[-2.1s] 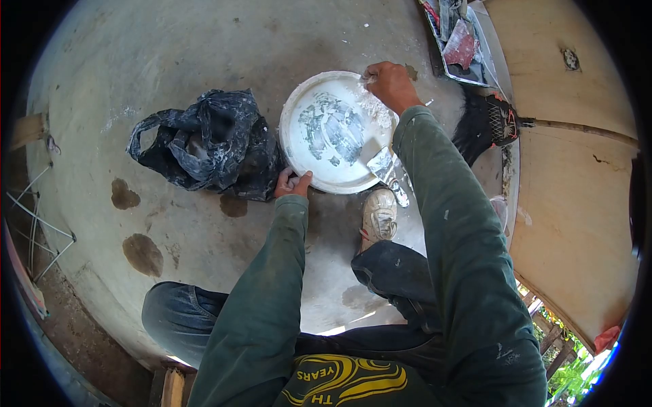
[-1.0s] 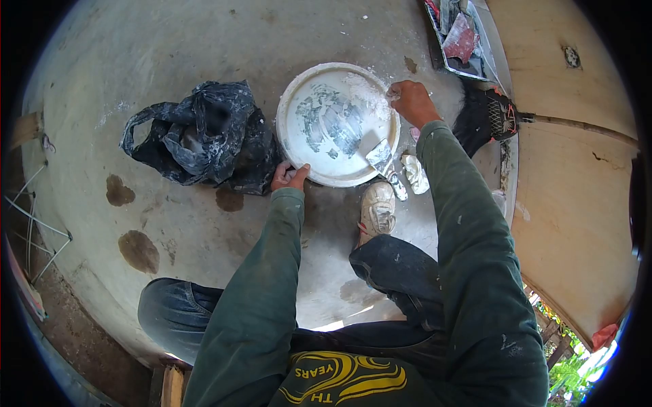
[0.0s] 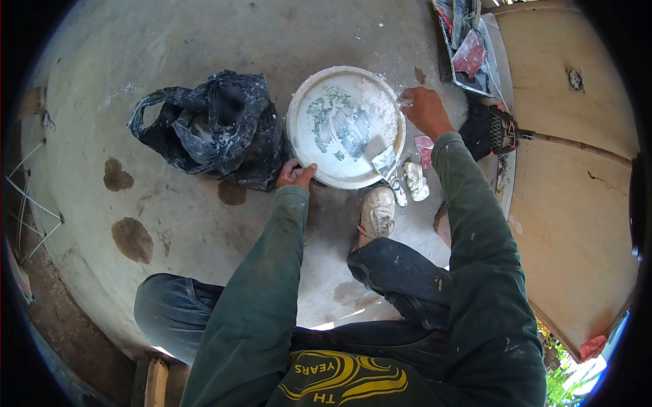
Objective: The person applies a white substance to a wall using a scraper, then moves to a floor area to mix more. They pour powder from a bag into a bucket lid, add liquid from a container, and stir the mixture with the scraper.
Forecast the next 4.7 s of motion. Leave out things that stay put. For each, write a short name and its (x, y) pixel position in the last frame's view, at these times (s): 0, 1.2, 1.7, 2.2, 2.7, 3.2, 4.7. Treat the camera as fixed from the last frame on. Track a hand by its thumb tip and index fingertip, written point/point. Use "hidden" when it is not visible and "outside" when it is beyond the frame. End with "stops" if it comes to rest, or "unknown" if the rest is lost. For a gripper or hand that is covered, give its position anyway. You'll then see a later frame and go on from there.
right hand: (407, 109)/(402, 99) (205, 137)/(208, 138) (230, 116)/(230, 103) (373, 82)/(368, 73) (395, 93)/(388, 84) (287, 95)/(280, 84) (285, 104)/(287, 94)

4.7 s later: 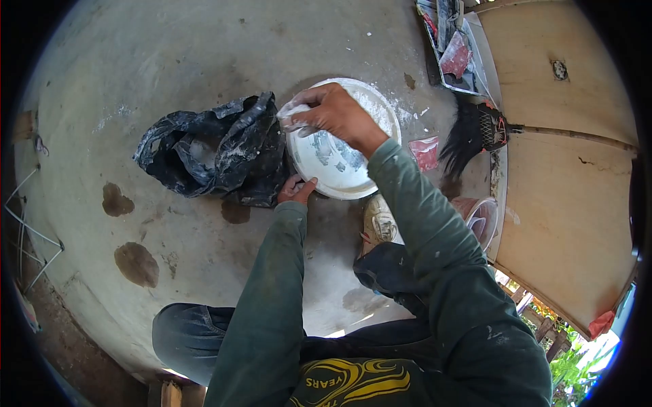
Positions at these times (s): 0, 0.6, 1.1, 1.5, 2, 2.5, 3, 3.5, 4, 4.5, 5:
white round bucket lid: (343, 138) (343, 139) (344, 138) (344, 139) (347, 140) (355, 146) (345, 145) stops
metal scraper: (389, 179) (389, 179) (389, 179) (389, 179) (395, 176) (416, 166) (406, 145) (386, 140) (384, 145) (389, 135) (385, 141)
left hand: (314, 179)/(306, 171) (315, 179)/(306, 171) (314, 179)/(305, 172) (313, 179)/(304, 175) (317, 178)/(307, 175) (336, 195)/(324, 186) stops
right hand: (288, 123)/(288, 112) (380, 99)/(376, 90) (400, 126)/(395, 118) (406, 136)/(403, 128) (405, 199)/(410, 180) (429, 189)/(434, 177) (413, 160)/(419, 146) (383, 158)/(394, 147) (383, 157)/(394, 146) stops

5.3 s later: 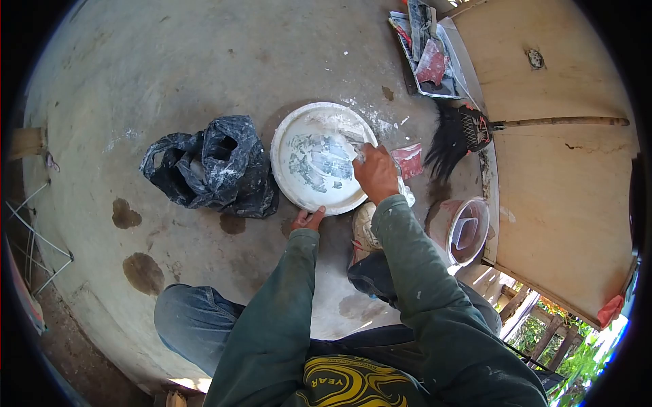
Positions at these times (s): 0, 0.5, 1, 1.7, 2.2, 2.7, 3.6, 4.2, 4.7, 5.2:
metal scraper: (358, 150) (361, 136) (352, 145) (346, 141) (350, 129) (340, 131) (330, 130) (338, 130) (332, 131) (354, 137)
right hand: (357, 159)/(367, 152) (358, 150)/(368, 141) (353, 152)/(363, 145) (346, 148)/(354, 138) (347, 140)/(356, 130) (343, 137)/(351, 128) (335, 142)/(340, 130) (337, 141)/(343, 127) (335, 141)/(341, 131) (355, 151)/(364, 141)

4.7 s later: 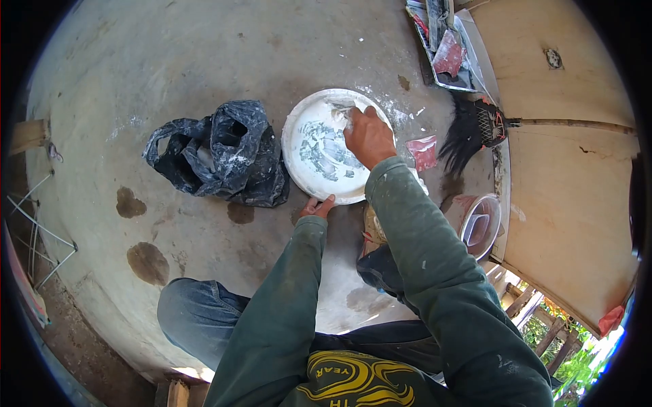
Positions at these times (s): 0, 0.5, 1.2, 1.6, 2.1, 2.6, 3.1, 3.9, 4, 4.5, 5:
metal scraper: (348, 119) (370, 127) (384, 124) (388, 121) (362, 113) (354, 98) (345, 100) (366, 126) (363, 125) (369, 118) (369, 101)
right hand: (350, 130)/(357, 119) (371, 141)/(381, 130) (389, 120)/(397, 118) (394, 110)/(403, 112) (371, 111)/(376, 108) (360, 97)/(367, 93) (350, 105)/(353, 99) (371, 131)/(375, 123) (372, 131)/(376, 124) (376, 112)/(378, 104) (375, 87)/(378, 85)

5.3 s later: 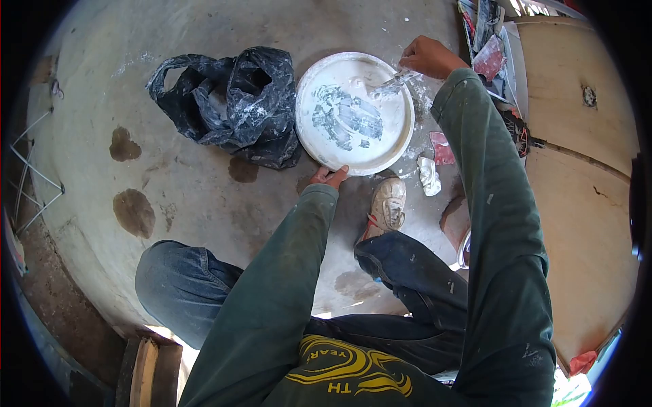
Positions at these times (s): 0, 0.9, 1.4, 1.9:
metal scraper: (399, 80) (395, 82) (381, 80) (387, 70)
right hand: (403, 64)/(406, 61) (399, 61)/(402, 62) (389, 59)/(393, 58) (402, 61)/(404, 58)

